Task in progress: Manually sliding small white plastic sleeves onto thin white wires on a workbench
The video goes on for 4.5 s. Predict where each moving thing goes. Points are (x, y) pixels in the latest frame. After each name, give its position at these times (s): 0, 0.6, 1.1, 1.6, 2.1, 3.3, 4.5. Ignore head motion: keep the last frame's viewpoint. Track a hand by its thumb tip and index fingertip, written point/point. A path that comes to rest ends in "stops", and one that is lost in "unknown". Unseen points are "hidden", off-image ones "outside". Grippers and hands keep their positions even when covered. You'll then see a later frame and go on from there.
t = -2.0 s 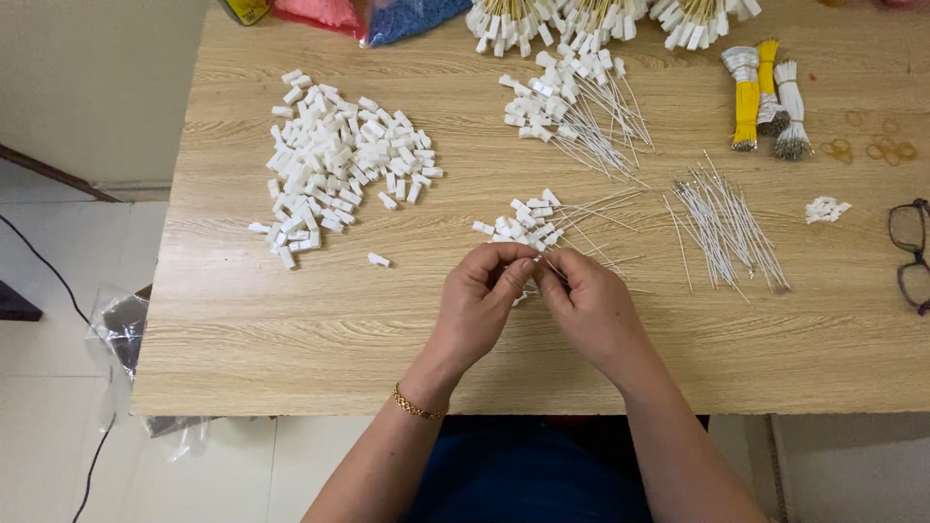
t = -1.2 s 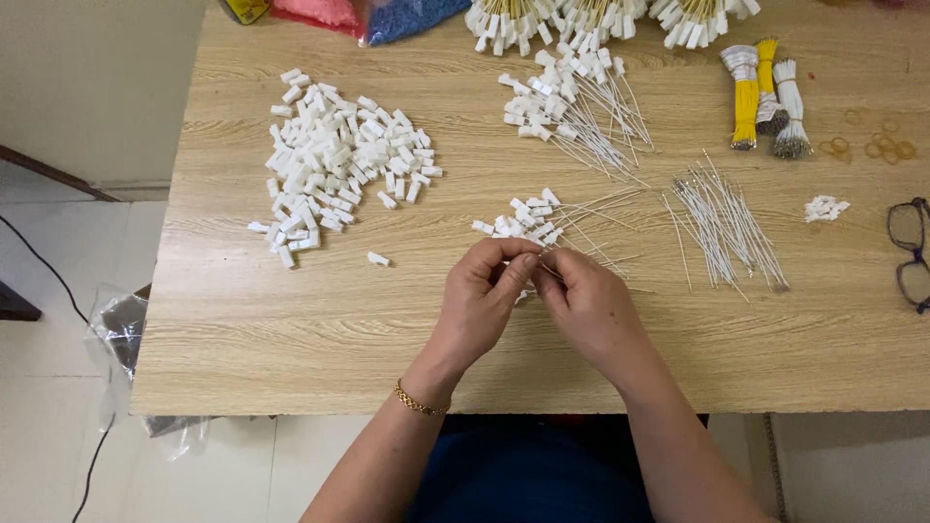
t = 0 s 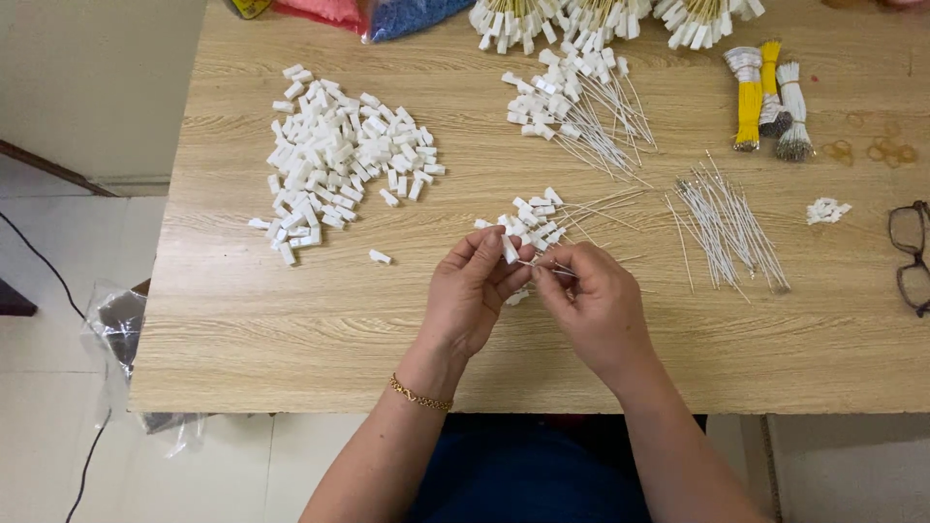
left hand: (496, 235)/(504, 233) (495, 234)/(499, 241) (508, 239)/(507, 247) (499, 242)/(499, 251) (498, 245)/(498, 252) (389, 260)/(387, 251) (503, 266)/(508, 256)
right hand: (538, 268)/(538, 263) (533, 272)/(537, 269) (531, 270)/(537, 272) (534, 271)/(538, 267) (534, 266)/(539, 270) (565, 243)/(557, 216) (539, 271)/(539, 270)

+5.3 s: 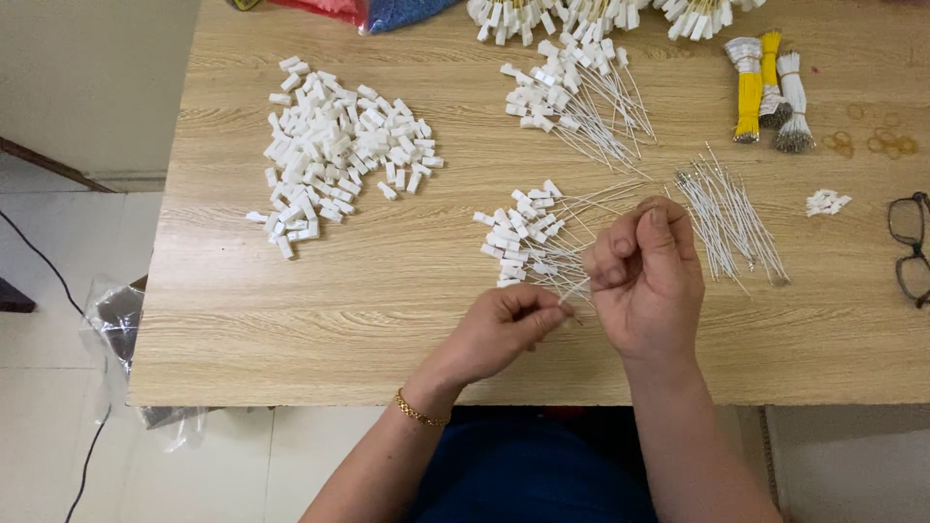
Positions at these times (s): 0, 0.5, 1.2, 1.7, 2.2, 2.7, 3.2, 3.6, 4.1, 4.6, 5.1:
thin white wire: (580, 286) (576, 268) (565, 266) (565, 272) (562, 272) (560, 276) (560, 275) (561, 275) (560, 276) stops
left hand: (562, 316)/(566, 314) (530, 283)/(535, 280) (510, 263)/(518, 255) (506, 259)/(517, 256) (506, 260)/(516, 257) (504, 259)/(513, 253) (499, 254)/(514, 251) (495, 252)/(511, 249) (499, 253)/(511, 247) (498, 250)/(507, 245) (510, 261)/(513, 262)
right hand: (653, 213)/(646, 208) (541, 277)/(540, 268) (539, 265)/(540, 261) (540, 270)/(542, 269) (535, 269)/(537, 269) (531, 277)/(534, 276) (534, 276)/(535, 273) (533, 277)/(536, 275) (534, 275)/(533, 273) (532, 268)/(533, 268) (531, 276)/(532, 279)

